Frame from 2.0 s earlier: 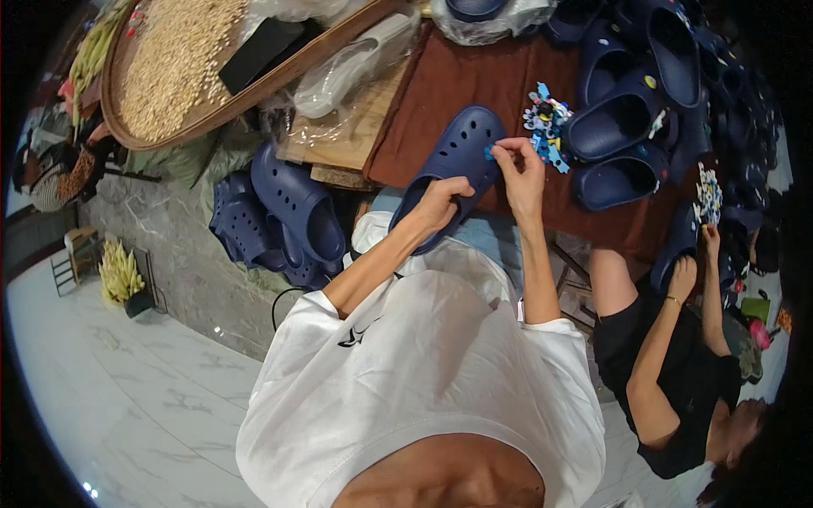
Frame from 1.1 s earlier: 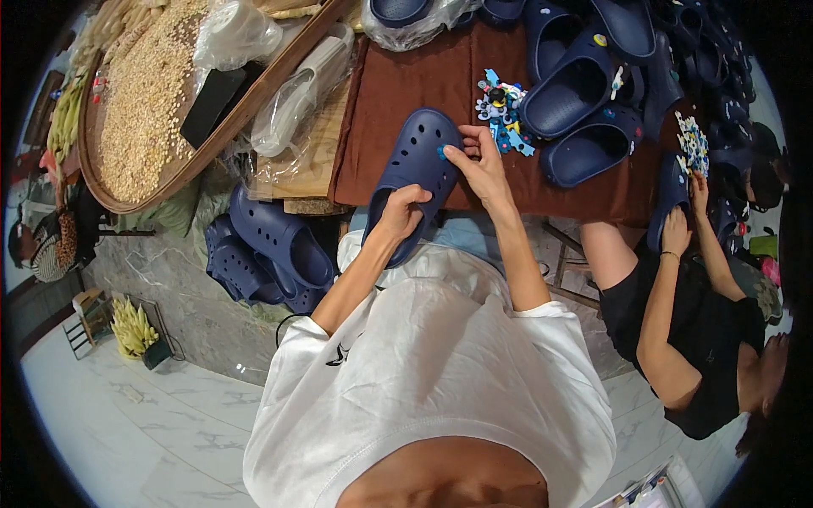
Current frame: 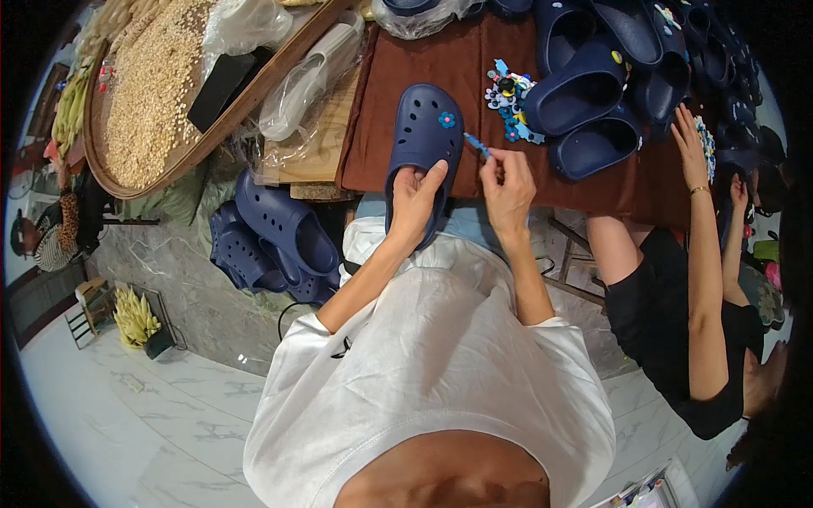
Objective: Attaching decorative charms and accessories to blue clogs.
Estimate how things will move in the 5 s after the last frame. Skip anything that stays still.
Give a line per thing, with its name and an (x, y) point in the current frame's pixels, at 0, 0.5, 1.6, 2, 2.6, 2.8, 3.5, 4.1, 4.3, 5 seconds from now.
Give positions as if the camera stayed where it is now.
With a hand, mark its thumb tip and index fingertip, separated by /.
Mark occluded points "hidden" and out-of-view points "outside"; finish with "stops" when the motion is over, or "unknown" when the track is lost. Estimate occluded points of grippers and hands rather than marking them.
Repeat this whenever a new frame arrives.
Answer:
navy blue clog: (423, 155) (425, 154) (425, 154) (426, 155) (417, 155) (413, 161) (408, 169) (414, 175) (408, 176) (415, 179)
blue flower charm: (447, 119) (450, 120) (449, 119) (450, 120) (458, 137) (462, 144) (463, 163) (458, 157) stops
blue Alice banner charm: (476, 145) (455, 146) (453, 152) (454, 153) (452, 171) (452, 177) (442, 194) stops
blue flower charm: hidden hidden hidden (513, 124) (456, 113) (458, 122) (465, 141) (455, 139) (455, 142) (450, 144)
left hand: (440, 163)/(437, 148) (445, 166)/(448, 162) (437, 168)/(436, 154) (414, 137)/(431, 130) (432, 157)/(439, 132) (434, 163)/(440, 142) (425, 189)/(429, 170) (410, 177)/(434, 148) stops
right hand: (490, 159)/(493, 153) (461, 171)/(463, 160) (501, 148)/(512, 137) (507, 135)/(519, 135) (459, 125)/(467, 117) (461, 127)/(468, 124) (462, 144)/(466, 113) (457, 143)/(459, 130) (458, 142)/(458, 123) (455, 142)/(458, 118)

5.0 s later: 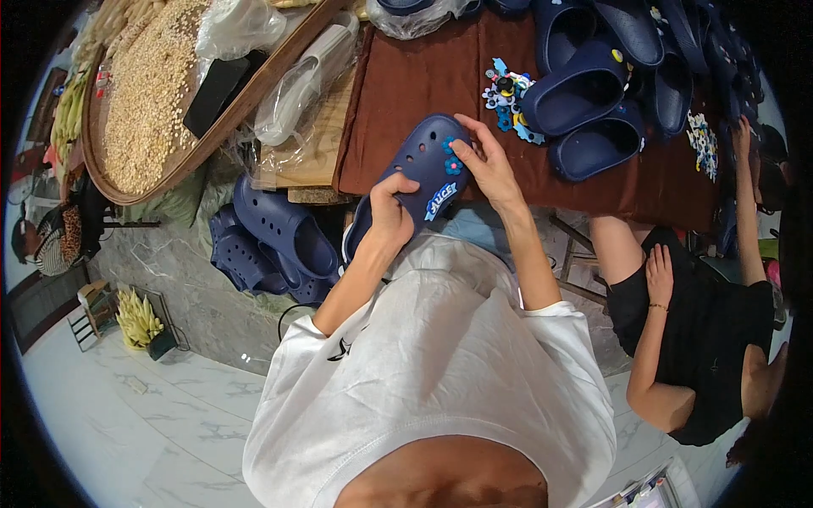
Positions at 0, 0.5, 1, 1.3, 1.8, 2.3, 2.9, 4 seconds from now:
navy blue clog: (413, 182) (409, 179) (418, 170) (417, 171) (400, 172) (393, 175) (382, 181) (379, 182)
blue flower charm: (453, 165) (453, 165) (446, 148) (448, 147) (454, 151) (452, 157) (441, 163) (441, 178)
blue Alice banner charm: (440, 201) (440, 199) (440, 183) (441, 183) (441, 186) (439, 191) hidden (414, 203)
blue flower charm: (448, 145) (448, 143) (441, 130) (442, 129) (448, 136) (454, 144) hidden (447, 161)
left hand: (412, 185)/(430, 154) (421, 187)/(430, 168) (406, 161)/(423, 148) (396, 156)/(416, 142) (408, 153)/(426, 139) (421, 161)/(431, 149) (424, 184)/(427, 176) (405, 164)/(421, 151)
right hand: (453, 144)/(456, 118) (449, 145)/(451, 117) (500, 94)/(497, 75) (496, 89)/(494, 79) (446, 126)/(439, 117) (448, 130)/(447, 121) (447, 134)/(451, 133) (449, 148)/(445, 126)

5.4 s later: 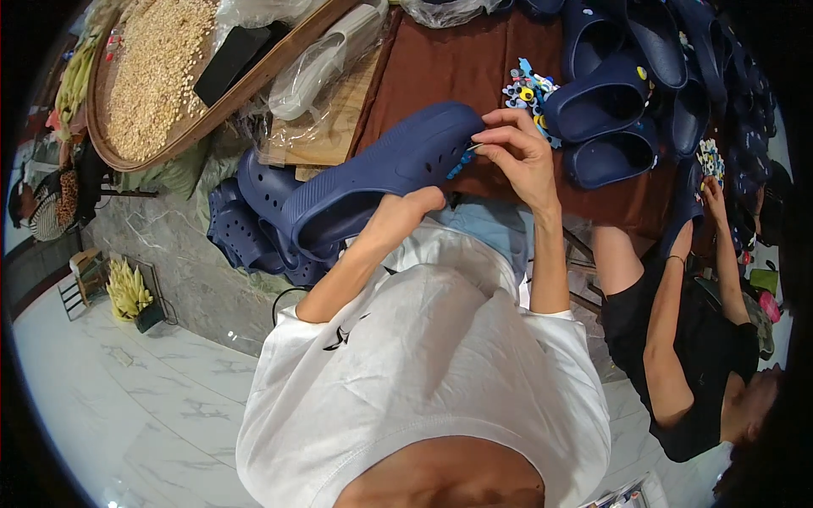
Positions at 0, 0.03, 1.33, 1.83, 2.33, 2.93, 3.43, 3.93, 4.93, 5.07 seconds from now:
navy blue clog: (384, 173) (383, 173) (403, 163) (407, 166) (410, 154) (409, 158) (407, 159) (416, 161) (427, 168) (425, 169)
blue flower charm: (455, 170) (454, 171) (461, 164) (468, 172) (467, 162) (460, 158) (462, 157) (469, 163) (484, 176) (483, 177)
blue Alice banner charm: hidden hidden (433, 188) (438, 195) (438, 184) (431, 180) (433, 179) (453, 182) (458, 199) (456, 199)
blue flower charm: (465, 159) (464, 159) (467, 148) (475, 156) (474, 147) (466, 141) (469, 139) hidden hidden hidden
green mushroom charm: (473, 146) (472, 146) (460, 129) (466, 137) (466, 127) (457, 122) (461, 120) (471, 116) (485, 139) (485, 140)
lavender heart charm: hidden hidden hidden hidden hidden hidden hidden (459, 129) (467, 144) (467, 144)
left hand: (436, 199)/(443, 184) (438, 201)/(446, 188) (423, 149)/(445, 135) (435, 175)/(451, 153) (440, 159)/(448, 144) (409, 133)/(420, 137) (412, 129)/(425, 132) (438, 144)/(447, 138) (457, 162)/(459, 156) (457, 162)/(458, 154)
right hand: (480, 150)/(476, 137) (481, 151)/(476, 138) (462, 135)/(461, 116) (467, 142)/(463, 112) (465, 129)/(466, 103) (509, 115)/(513, 102) (508, 107)/(519, 102) (463, 135)/(469, 128) (474, 145)/(483, 123) (473, 147)/(483, 125)

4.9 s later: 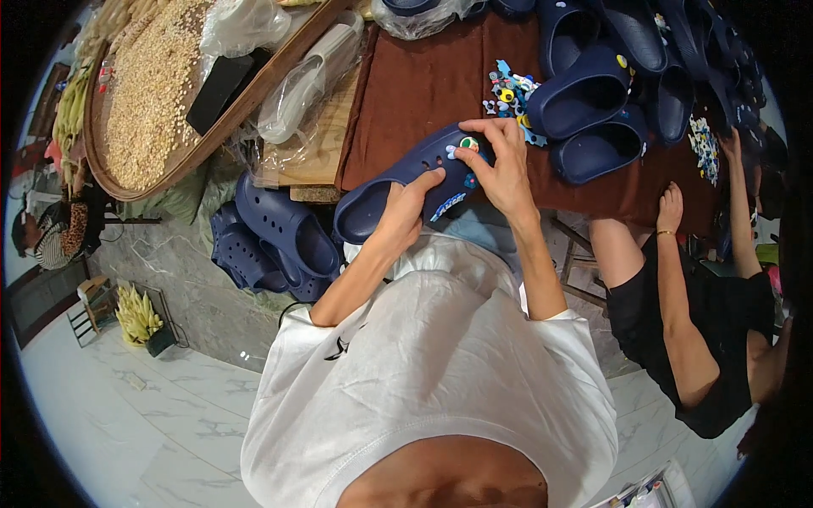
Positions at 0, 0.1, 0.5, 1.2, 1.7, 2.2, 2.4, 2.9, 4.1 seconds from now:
lavender bow charm: hidden hidden hidden hidden hidden (495, 103) (455, 143) (443, 154) (428, 156)
left hand: (443, 170)/(446, 163) (442, 169)/(444, 161) (437, 166)/(444, 162) (436, 167)/(441, 162) (414, 159)/(430, 160) (411, 160)/(433, 160) (419, 158)/(439, 156) (439, 156)/(444, 153) (403, 165)/(424, 159)
right hand: (458, 152)/(465, 129) (458, 154)/(465, 130) (469, 148)/(471, 131) (465, 135)/(463, 123) (491, 117)/(497, 103) (496, 108)/(498, 102) (464, 144)/(463, 137) (455, 156)/(457, 148) (499, 107)/(498, 96)

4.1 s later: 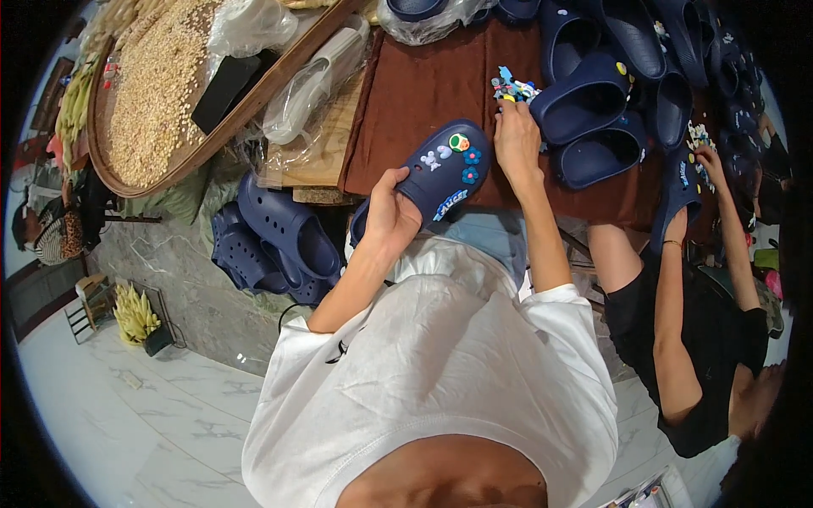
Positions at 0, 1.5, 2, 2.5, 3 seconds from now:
blue flower charm: (473, 156) hidden (498, 153) stops
green mushroom charm: (459, 142) (490, 138) stops
lavender heart charm: (443, 151) hidden (472, 144) stops
lavender bow charm: (431, 160) hidden (457, 151) stops
left hand: (406, 168)/(426, 162) (442, 157)/(447, 156) (445, 154)/(450, 163) (443, 151)/(443, 167) (448, 144)/(452, 162)
right hand: (500, 113)/(500, 102) (455, 164)/(452, 149) (470, 179)/(468, 165) (460, 172)/(457, 157) (466, 177)/(461, 161)

